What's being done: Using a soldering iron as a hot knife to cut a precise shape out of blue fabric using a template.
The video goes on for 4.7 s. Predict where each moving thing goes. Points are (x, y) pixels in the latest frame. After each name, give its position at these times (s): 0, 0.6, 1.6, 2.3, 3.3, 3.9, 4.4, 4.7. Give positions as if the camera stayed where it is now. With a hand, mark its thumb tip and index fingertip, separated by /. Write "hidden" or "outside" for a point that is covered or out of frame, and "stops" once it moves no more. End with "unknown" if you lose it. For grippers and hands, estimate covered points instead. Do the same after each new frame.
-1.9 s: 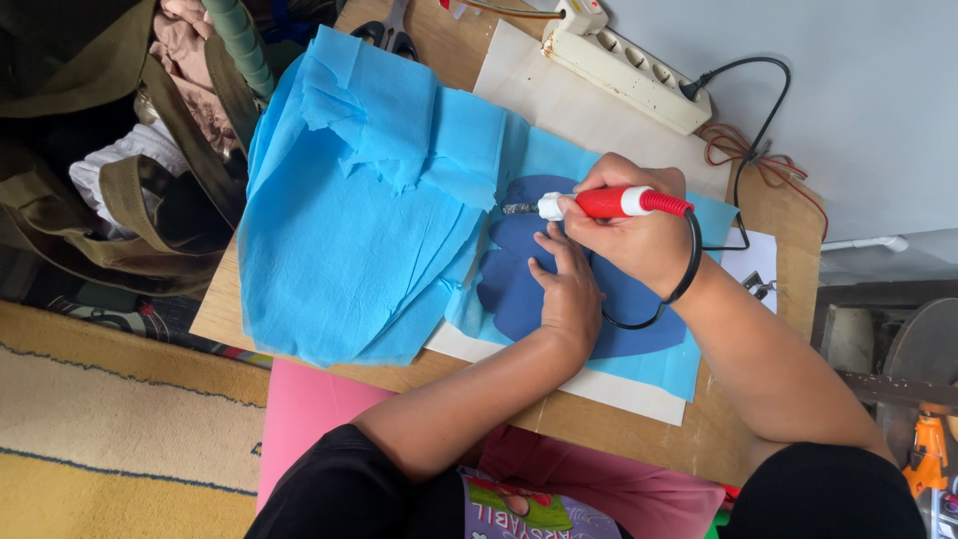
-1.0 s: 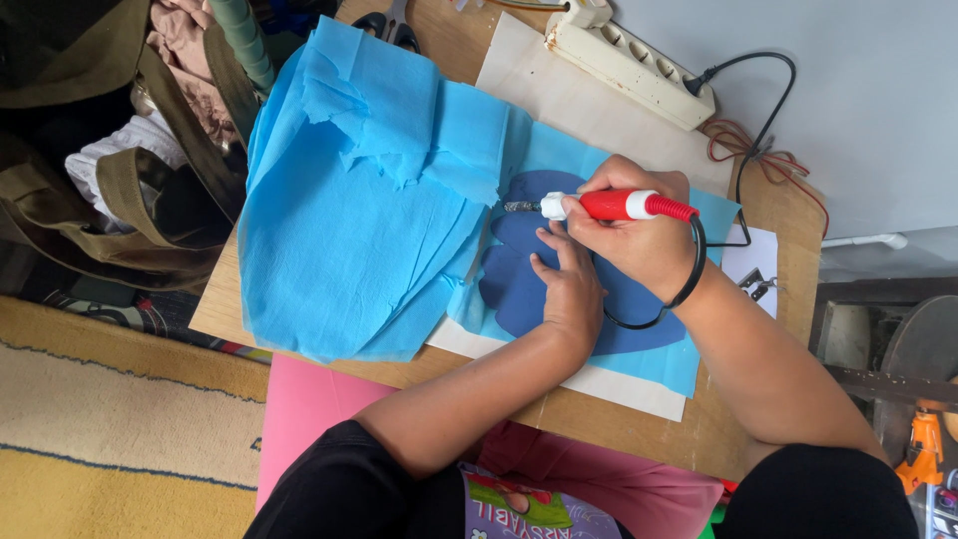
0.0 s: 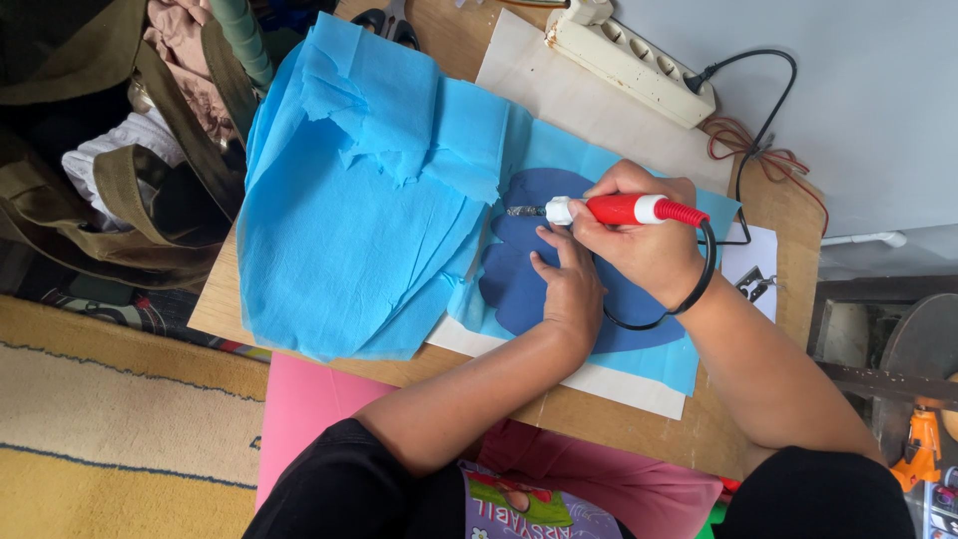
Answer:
red and white soldering iron: (605, 210) (605, 200) (585, 65) (594, 67) (592, 69) (593, 75) (622, 75) (617, 81)
right hand: (574, 198)/(591, 200) (573, 190)/(590, 191) (579, 100)/(560, 94) (589, 98)/(572, 90) (587, 99)/(569, 88) (589, 106)/(570, 93) (612, 99)/(599, 92) (608, 106)/(593, 100)

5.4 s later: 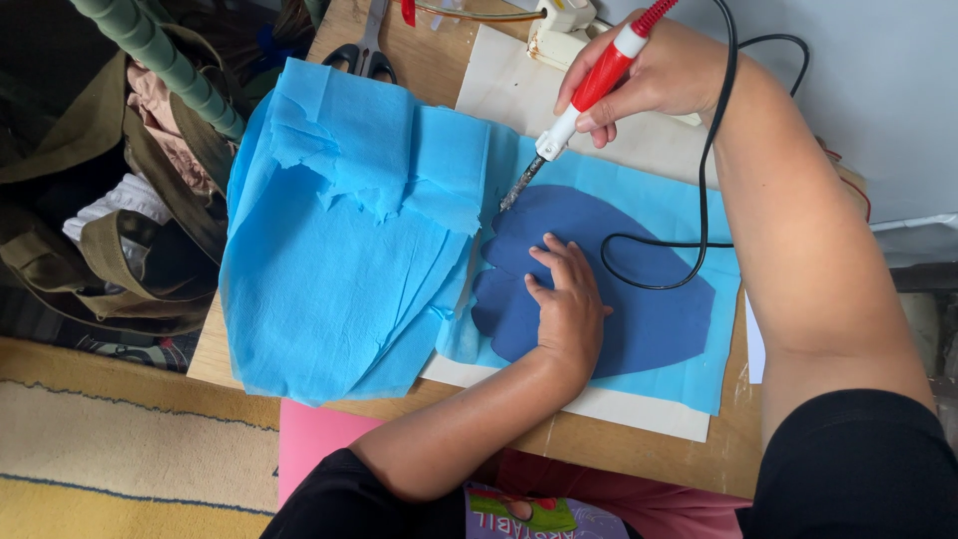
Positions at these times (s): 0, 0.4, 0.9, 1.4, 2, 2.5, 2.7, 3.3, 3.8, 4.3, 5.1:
red and white soldering iron: (585, 96) (589, 101) (593, 99) (601, 99) (766, 107) (921, 397) (836, 481) (589, 405) (565, 383) (563, 372) (574, 381)
left hand: (606, 306)/(569, 242) (607, 305)/(569, 243) (607, 305)/(570, 242) (607, 306)/(570, 244) (588, 296)/(567, 242) (535, 229)/(547, 242) (514, 230)/(559, 235) (501, 235)/(568, 240) (492, 236)/(564, 236) (498, 241)/(565, 236) (490, 246)/(563, 238)
right hand: (588, 130)/(562, 116) (582, 135)/(563, 120) (583, 134)/(567, 120) (590, 131)/(576, 117) (731, 132)/(733, 109) (929, 405)/(908, 390) (788, 467)/(808, 447) (566, 390)/(585, 383) (545, 368)/(563, 359) (541, 360)/(562, 355) (552, 369)/(569, 363)

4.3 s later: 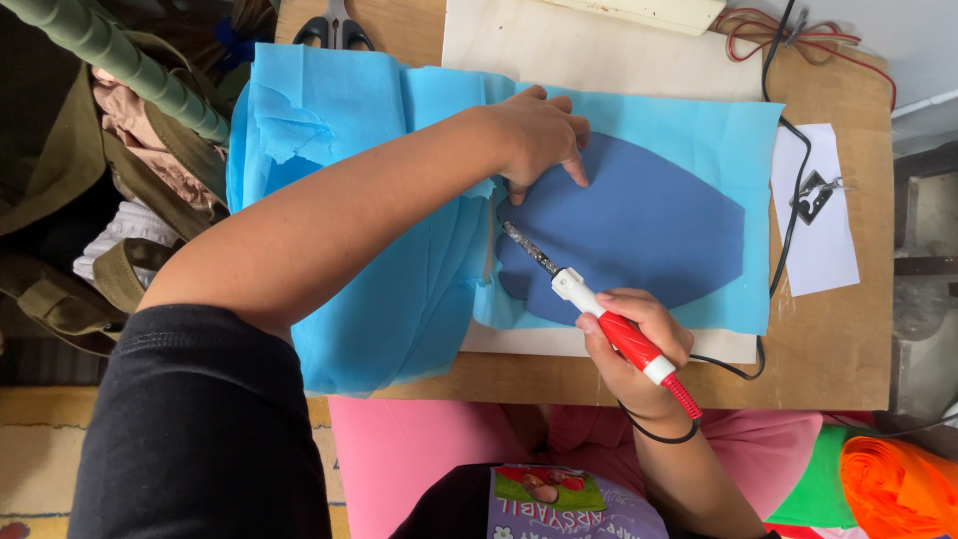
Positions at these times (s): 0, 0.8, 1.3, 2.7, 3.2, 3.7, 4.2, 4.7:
red and white soldering iron: (612, 325) (625, 332) (628, 291) (657, 191) (667, 187) (661, 189) (660, 185) (670, 190)
left hand: (514, 204)/(583, 185) (508, 210)/(581, 187) (503, 217)/(581, 188) stops
right hand: (586, 317)/(608, 308) (601, 324)/(618, 315) (599, 289)/(616, 278) (626, 202)/(628, 195) (637, 197)/(641, 189) (634, 198)/(635, 191) (632, 199)/(635, 191) (639, 202)/(642, 197)

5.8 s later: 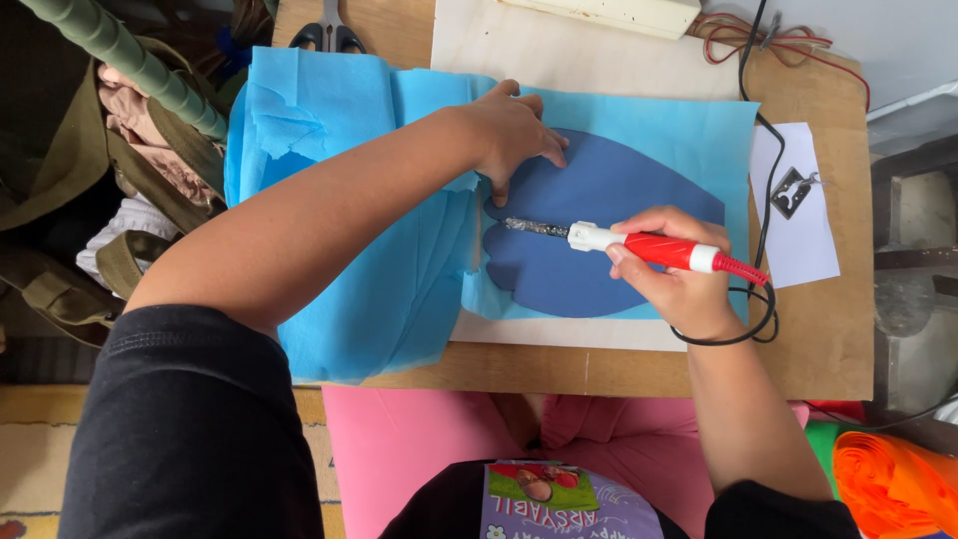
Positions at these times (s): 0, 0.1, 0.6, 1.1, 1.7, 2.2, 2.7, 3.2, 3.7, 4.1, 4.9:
red and white soldering iron: (639, 246) (637, 244) (629, 262) (668, 249) (905, 277) outside (557, 22) (556, 83) (547, 78) (530, 53) (537, 43)
left hand: (494, 212)/(564, 166) (494, 212)/(565, 166) (495, 210)/(564, 163) (492, 211)/(564, 165) (555, 199)/(559, 180) (560, 211)/(559, 165) stops
right hand: (612, 244)/(620, 236) (609, 245)/(619, 237) (600, 260)/(611, 250) (635, 253)/(648, 238) (873, 276)/(878, 255) outside (565, 62)/(543, 31) (562, 120)/(533, 89) (552, 114)/(525, 84) (537, 88)/(513, 63) (544, 80)/(521, 52)

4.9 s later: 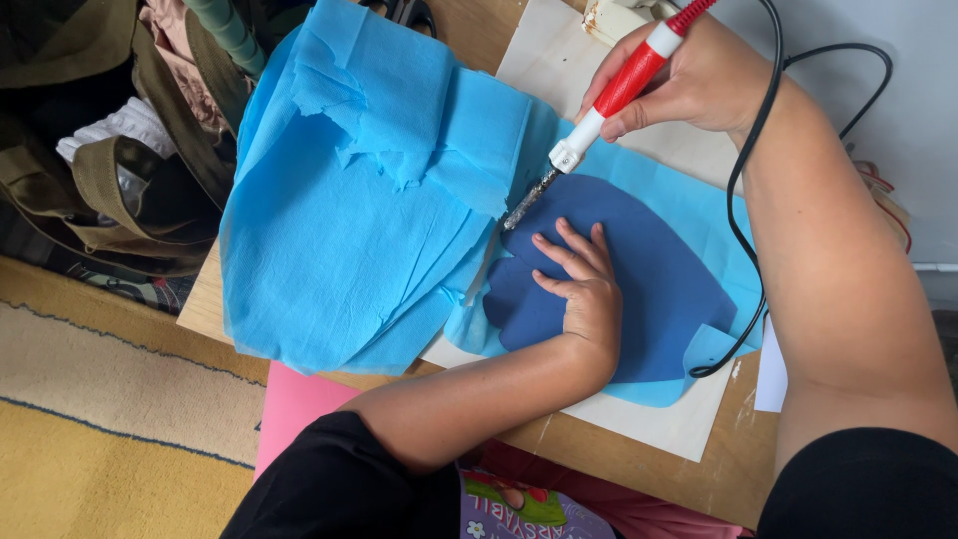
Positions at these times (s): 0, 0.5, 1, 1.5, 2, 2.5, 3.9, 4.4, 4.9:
red and white soldering iron: (609, 100) (615, 99) (646, 109) (658, 123) (667, 118) (664, 115) (928, 185) (808, 434) (538, 457)
left hand: (575, 268)/(594, 222) (574, 268)/(594, 222) (575, 269)/(594, 222) (574, 268)/(594, 222) (573, 267)/(593, 222) (574, 267)/(593, 223) (579, 262)/(583, 225) (522, 259)/(588, 232) (517, 268)/(589, 234)
right hand: (602, 140)/(590, 103) (607, 138)/(596, 101) (631, 146)/(625, 115) (645, 151)/(638, 125) (651, 152)/(647, 121) (644, 152)/(642, 119) (929, 190)/(945, 169) (771, 420)/(796, 407) (522, 429)/(547, 438)

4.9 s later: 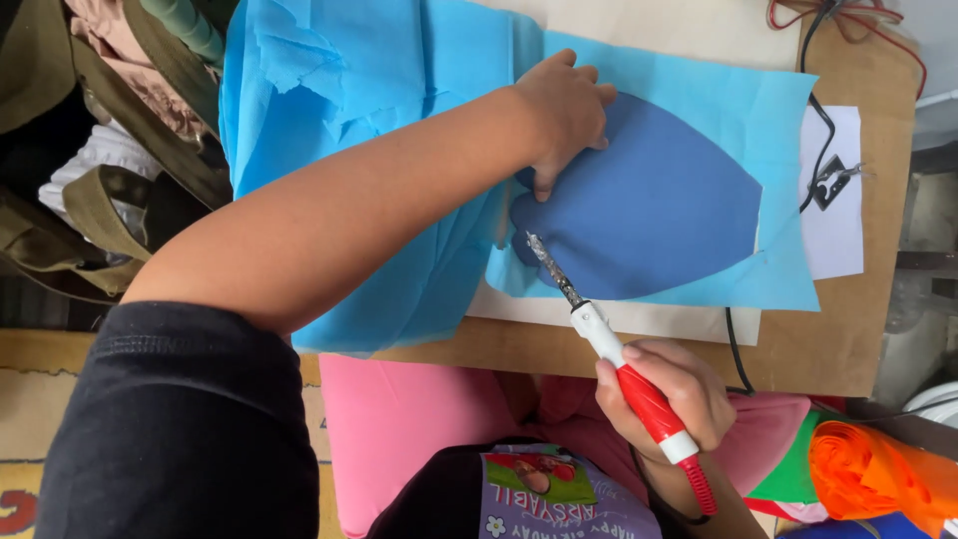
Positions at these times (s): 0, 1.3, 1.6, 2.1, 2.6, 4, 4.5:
red and white soldering iron: (629, 377) (619, 364) (626, 362) (640, 336) (623, 344) (600, 393) (595, 409)
right hand: (604, 355)/(633, 357) (592, 344)/(618, 344) (600, 344)/(627, 343) (609, 334)/(627, 316) (598, 343)/(600, 321) (571, 381)/(600, 373) (569, 395)/(596, 385)

